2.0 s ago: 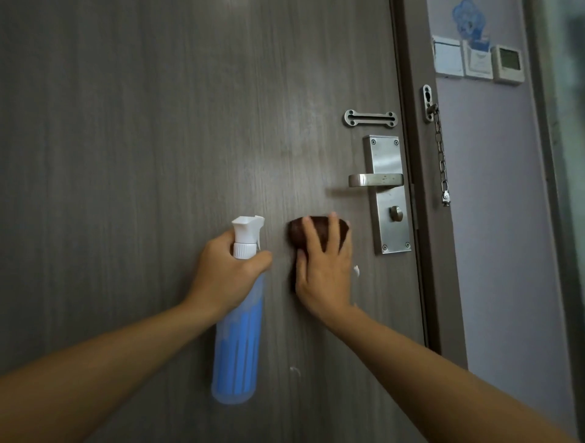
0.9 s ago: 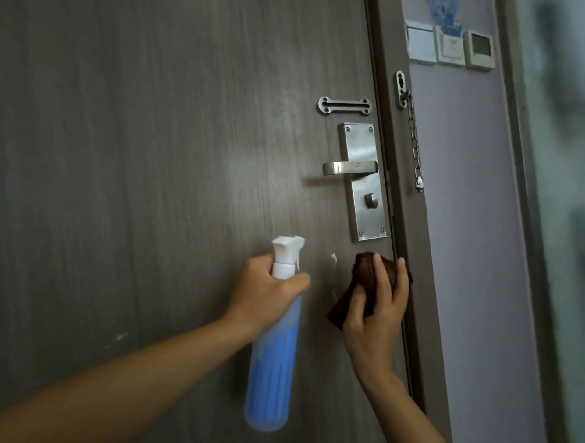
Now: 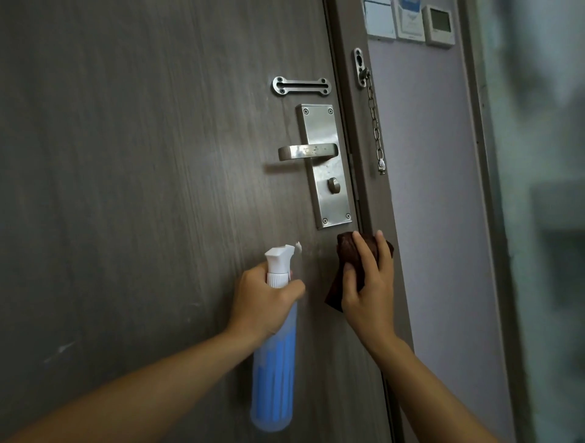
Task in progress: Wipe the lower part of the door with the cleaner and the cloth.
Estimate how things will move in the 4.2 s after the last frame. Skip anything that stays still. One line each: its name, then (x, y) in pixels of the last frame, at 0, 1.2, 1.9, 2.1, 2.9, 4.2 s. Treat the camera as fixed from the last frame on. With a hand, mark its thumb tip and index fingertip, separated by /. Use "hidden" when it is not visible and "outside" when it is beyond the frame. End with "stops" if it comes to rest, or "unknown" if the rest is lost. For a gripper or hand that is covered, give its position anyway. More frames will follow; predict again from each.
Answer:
spray bottle with blue cleaner: (276, 340) (233, 333) (214, 325) (215, 328) (218, 339) (263, 351)
dark brown cloth: (358, 265) (294, 249) (289, 231) (289, 285) (289, 283) (347, 254)
left hand: (298, 287)/(290, 289) (254, 271)/(239, 279) (239, 264)/(226, 270) (240, 266)/(224, 273) (248, 279)/(235, 285) (282, 297)/(271, 303)
right hand: (348, 266)/(358, 233) (281, 259)/(290, 227) (278, 239)/(282, 209) (278, 297)/(279, 265) (280, 295)/(279, 263) (338, 262)/(345, 234)

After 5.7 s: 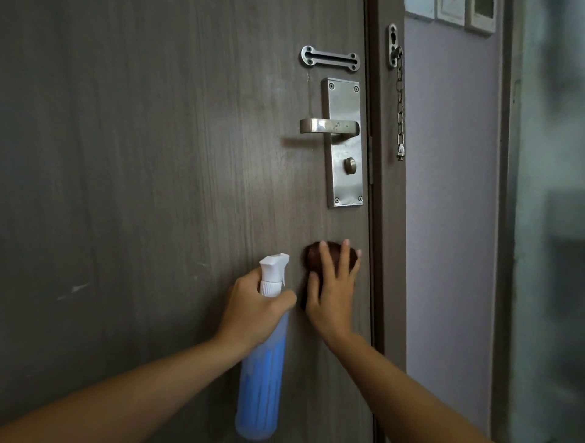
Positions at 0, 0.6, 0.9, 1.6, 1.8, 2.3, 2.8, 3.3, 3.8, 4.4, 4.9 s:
spray bottle with blue cleaner: (264, 349) (245, 327) (239, 312) (231, 303) (224, 306) (202, 348) (198, 400) (194, 412) (203, 419) (236, 411) (242, 393)
dark brown cloth: (328, 264) (314, 292) (343, 248) (330, 247) (334, 267) (305, 276) (277, 281) (303, 282) (324, 300) (358, 316) (353, 299)
left hand: (291, 295)/(280, 297) (268, 272)/(254, 277) (262, 258)/(247, 264) (257, 250)/(242, 255) (249, 253)/(231, 259) (221, 287)/(210, 292) (219, 340)/(203, 349) (215, 352)/(205, 354) (222, 361)/(208, 370) (258, 358)/(250, 354) (265, 343)/(250, 353)
right hand: (315, 273)/(325, 243) (306, 304)/(302, 273) (329, 251)/(343, 225) (317, 255)/(325, 225) (330, 280)/(325, 250) (300, 290)/(293, 261) (272, 294)/(261, 265) (288, 295)/(299, 263) (320, 300)/(331, 273) (368, 306)/(376, 292) (369, 286)/(364, 274)

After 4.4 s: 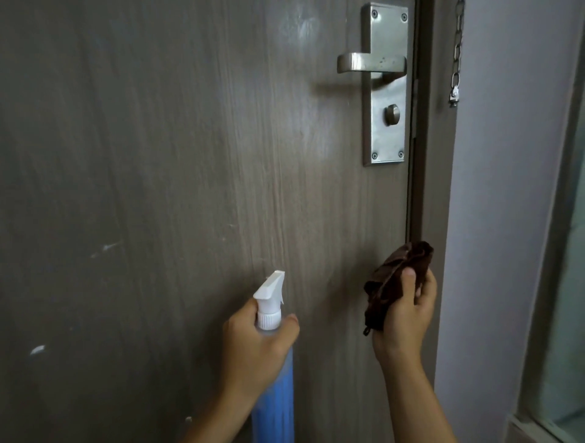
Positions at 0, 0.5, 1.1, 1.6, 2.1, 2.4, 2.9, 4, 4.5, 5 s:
spray bottle with blue cleaner: (271, 370) (278, 353) (281, 356) (279, 357) (319, 356) (323, 348) (318, 342) (292, 356) (293, 347) (292, 349)
dark brown cloth: (396, 281) (389, 264) (388, 269) (380, 252) (386, 244) (404, 236) (388, 216) (349, 287) (345, 268) (375, 203)
left hand: (292, 320)/(283, 316) (300, 305)/(284, 315) (304, 305)/(294, 308) (301, 304)/(282, 313) (338, 309)/(323, 310) (342, 309)/(328, 308) (334, 300)/(324, 297) (308, 308)/(302, 302) (306, 300)/(299, 301) (305, 302)/(294, 303)
right hand: (407, 271)/(417, 256) (409, 250)/(402, 238) (419, 242)/(380, 242) (378, 242)/(404, 207) (363, 258)/(375, 227) (382, 244)/(394, 218) (367, 213)/(389, 189) (339, 294)/(346, 261) (332, 277)/(346, 243) (366, 202)/(387, 179)

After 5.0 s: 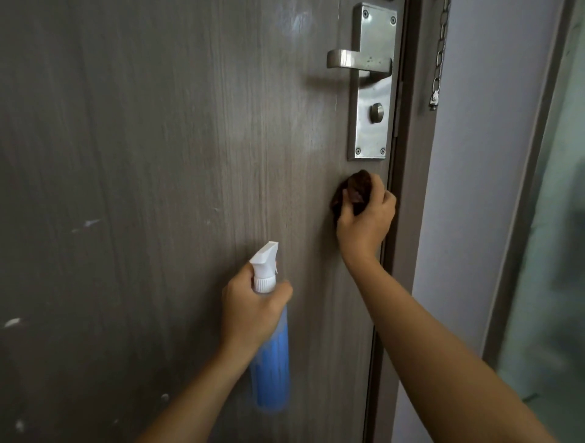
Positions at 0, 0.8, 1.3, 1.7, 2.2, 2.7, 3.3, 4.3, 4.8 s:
spray bottle with blue cleaner: (269, 328) (267, 323) (232, 352) (229, 361) (211, 366) (197, 373) (174, 370) (148, 353) (147, 351)
dark brown cloth: (356, 196) (350, 191) (320, 250) (296, 210) (289, 216) (262, 283) (264, 278) (253, 231) (228, 224)
left hand: (284, 285)/(274, 286) (284, 277)/(272, 281) (249, 302)/(239, 304) (247, 313)/(239, 312) (232, 314)/(220, 320) (219, 318)/(208, 323) (198, 313)/(186, 316) (175, 292)/(164, 292) (173, 291)/(164, 288)
right hand: (347, 195)/(368, 174) (332, 191)/(356, 171) (308, 258)/(323, 229) (293, 222)/(300, 184) (280, 226)/(288, 188) (269, 296)/(255, 262) (259, 293)/(268, 258) (244, 241)/(261, 209) (217, 237)/(228, 204)

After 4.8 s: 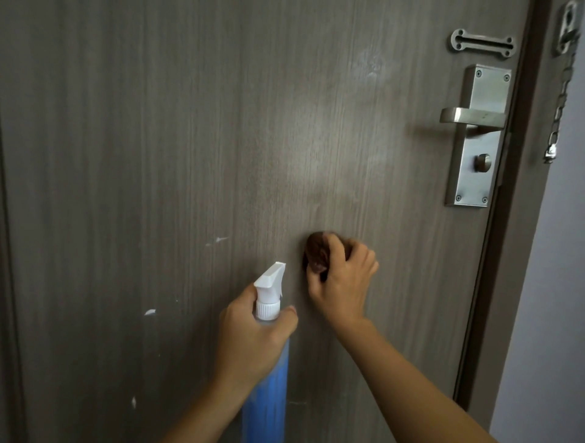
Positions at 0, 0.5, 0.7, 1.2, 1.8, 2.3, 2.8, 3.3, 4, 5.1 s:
spray bottle with blue cleaner: (266, 361) (257, 354) (256, 352) (252, 342) (235, 373) (194, 345) (186, 344) (160, 364) (141, 371) (122, 362)
dark brown cloth: (326, 255) (340, 190) (324, 229) (339, 180) (329, 226) (288, 186) (285, 186) (229, 283) (248, 272) (225, 217)
left hand: (290, 311)/(279, 306) (281, 303)/(269, 301) (278, 302)/(265, 299) (276, 292)/(263, 294) (258, 325)/(251, 323) (209, 293)/(200, 295) (206, 290)/(187, 301) (179, 302)/(166, 308) (166, 307)/(143, 323) (144, 300)/(129, 309)
right hand: (314, 265)/(328, 236) (332, 200)/(345, 173) (315, 241)/(324, 211) (330, 190)/(348, 164) (324, 235)/(334, 206) (282, 200)/(294, 172) (278, 196)/(292, 171) (224, 298)/(212, 267) (246, 290)/(242, 255) (216, 222)/(234, 201)

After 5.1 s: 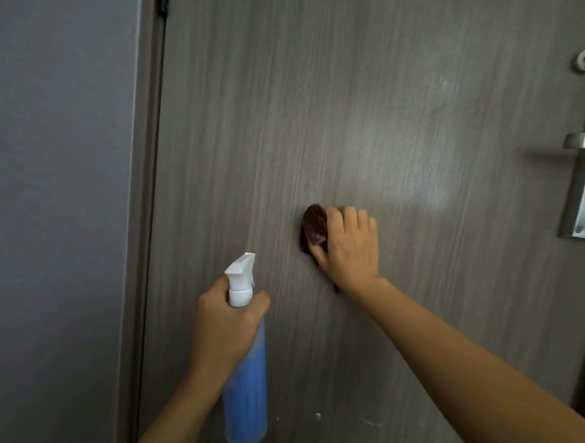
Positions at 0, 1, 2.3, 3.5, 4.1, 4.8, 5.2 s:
spray bottle with blue cleaner: (243, 350) (257, 361) (221, 362) (211, 400) (203, 388) (188, 390) (194, 391)
dark brown cloth: (322, 231) (333, 286) (314, 227) (304, 236) (285, 224) (250, 311) (255, 279)
left hand: (261, 298)/(247, 304) (274, 308)/(260, 314) (242, 311)/(231, 316) (234, 347)/(223, 352) (223, 336)/(207, 351) (208, 336)/(189, 355) (213, 339)/(198, 354)
right hand: (314, 235)/(331, 217) (328, 292)/(320, 268) (311, 232)/(309, 206) (301, 241)/(297, 216) (281, 226)/(278, 203) (248, 316)/(234, 296) (253, 282)/(241, 259)

